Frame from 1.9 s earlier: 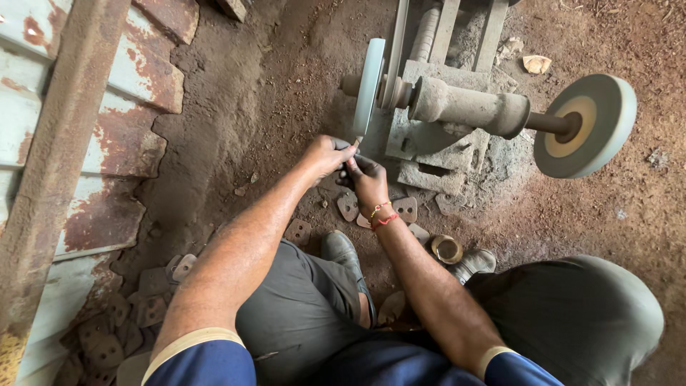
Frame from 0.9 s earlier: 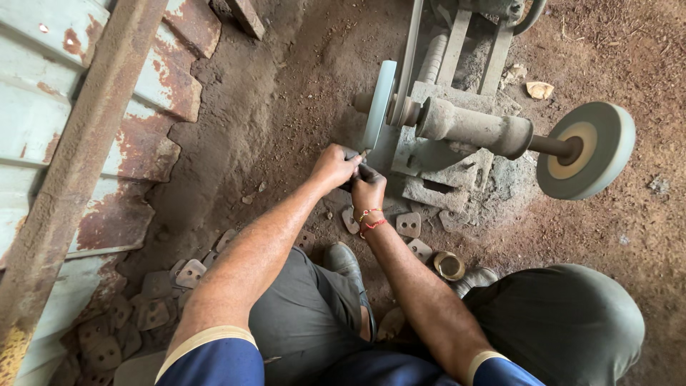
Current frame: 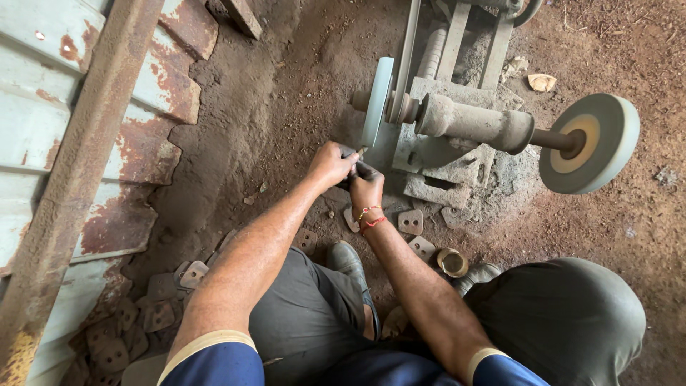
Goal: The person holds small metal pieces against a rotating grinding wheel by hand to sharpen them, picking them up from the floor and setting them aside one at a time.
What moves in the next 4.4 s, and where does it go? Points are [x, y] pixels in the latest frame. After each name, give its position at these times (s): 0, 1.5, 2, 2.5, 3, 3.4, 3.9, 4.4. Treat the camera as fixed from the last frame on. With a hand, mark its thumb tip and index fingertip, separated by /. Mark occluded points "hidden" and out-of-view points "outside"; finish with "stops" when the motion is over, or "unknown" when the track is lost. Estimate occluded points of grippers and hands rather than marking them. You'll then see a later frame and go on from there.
small metal tool bit: [359, 154] [441, 198] hidden hidden hidden hidden [374, 173] [365, 164]
left hand: [357, 155]/[354, 166] [368, 211]/[354, 202] [381, 229]/[370, 218] [384, 230]/[373, 219] [391, 238]/[377, 225] [401, 234]/[388, 225] [374, 172]/[373, 181] [363, 169]/[362, 169]
right hand: [350, 163]/[345, 160] [433, 213]/[445, 214] [443, 256]/[445, 257] [442, 254]/[444, 257] [448, 255]/[448, 259] [441, 236]/[441, 238] [369, 189]/[364, 185] [357, 178]/[350, 173]

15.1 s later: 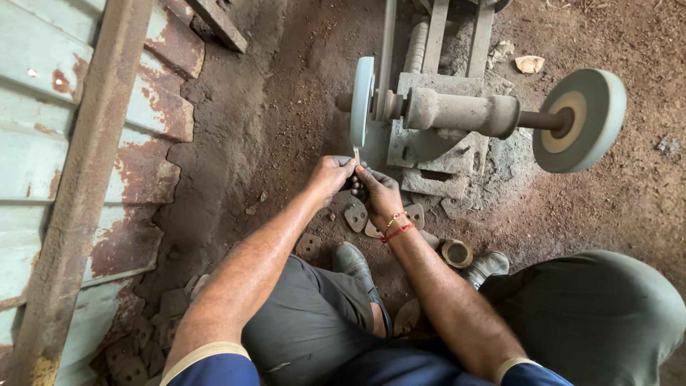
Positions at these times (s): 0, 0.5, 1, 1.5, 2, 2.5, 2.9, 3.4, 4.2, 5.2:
small metal tool bit: [357, 158] [357, 158] [357, 158] [359, 158] [358, 161] [358, 162] [359, 161] [372, 179] hidden [372, 173]
left hand: [354, 163]/[359, 170] [356, 160]/[362, 169] [356, 161]/[362, 168] [358, 160]/[364, 169] [357, 167]/[361, 172] [357, 169]/[362, 169] [359, 167]/[361, 173] [365, 188]/[354, 190] [368, 220]/[358, 208] [371, 179]/[368, 181]
right hand: [361, 169]/[357, 172] [362, 169]/[358, 172] [363, 169]/[357, 172] [366, 169]/[359, 171] [362, 174]/[355, 175] [360, 178]/[354, 174] [361, 176]/[354, 177] [377, 188]/[379, 190] [443, 244]/[447, 243] [371, 190]/[366, 191]

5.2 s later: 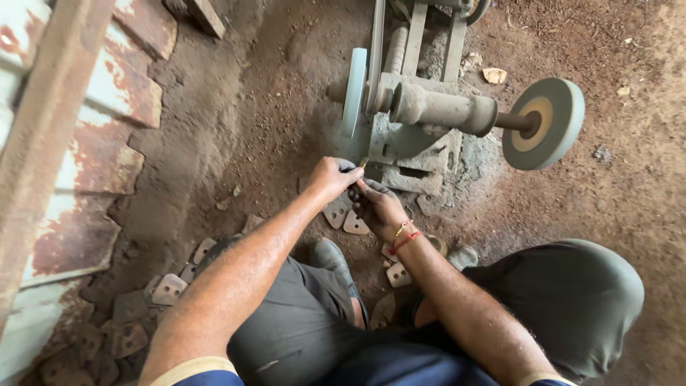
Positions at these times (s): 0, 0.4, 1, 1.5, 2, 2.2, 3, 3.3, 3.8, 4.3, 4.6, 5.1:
small metal tool bit: [362, 165] [348, 150] [348, 151] [349, 151] [350, 148] [348, 147] [347, 147] [348, 146] [345, 148] [346, 148] stops
left hand: [361, 171]/[357, 174] [351, 153]/[350, 161] [349, 155]/[352, 164] [351, 153]/[354, 166] [351, 150]/[355, 159] [349, 149]/[351, 158] [348, 149]/[351, 159] [349, 149]/[353, 159] [343, 152]/[348, 159] [344, 151]/[352, 158] stops
right hand: [361, 181]/[356, 182] [352, 165]/[347, 162] [349, 169]/[346, 165] [348, 169]/[347, 164] [346, 168]/[347, 161] [343, 167]/[343, 160] [343, 165]/[343, 158] [345, 164]/[343, 159] [345, 165]/[343, 159] [348, 165]/[347, 158] stops

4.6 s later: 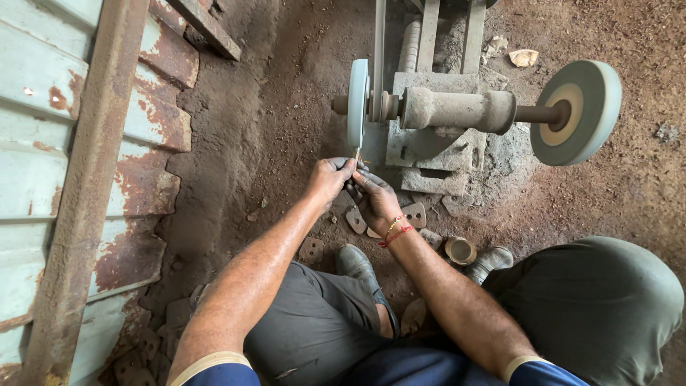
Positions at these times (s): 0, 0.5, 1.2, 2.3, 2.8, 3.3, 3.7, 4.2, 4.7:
small metal tool bit: [357, 158] [358, 156] [357, 157] [356, 158] hidden hidden hidden [372, 165] [359, 155]
left hand: [354, 160]/[362, 166] [356, 160]/[361, 166] [353, 167]/[359, 166] [351, 166]/[356, 168] [385, 222]/[369, 221] [404, 235]/[391, 228] [412, 229]/[399, 223] [375, 169]/[378, 179] [355, 160]/[360, 169]
right hand: [358, 173]/[355, 168] [360, 172]/[356, 168] [359, 174]/[355, 169] [357, 173]/[353, 168] [442, 201]/[449, 201] [464, 243]/[464, 243] [462, 228]/[463, 224] [374, 183]/[369, 181] [359, 171]/[353, 168]

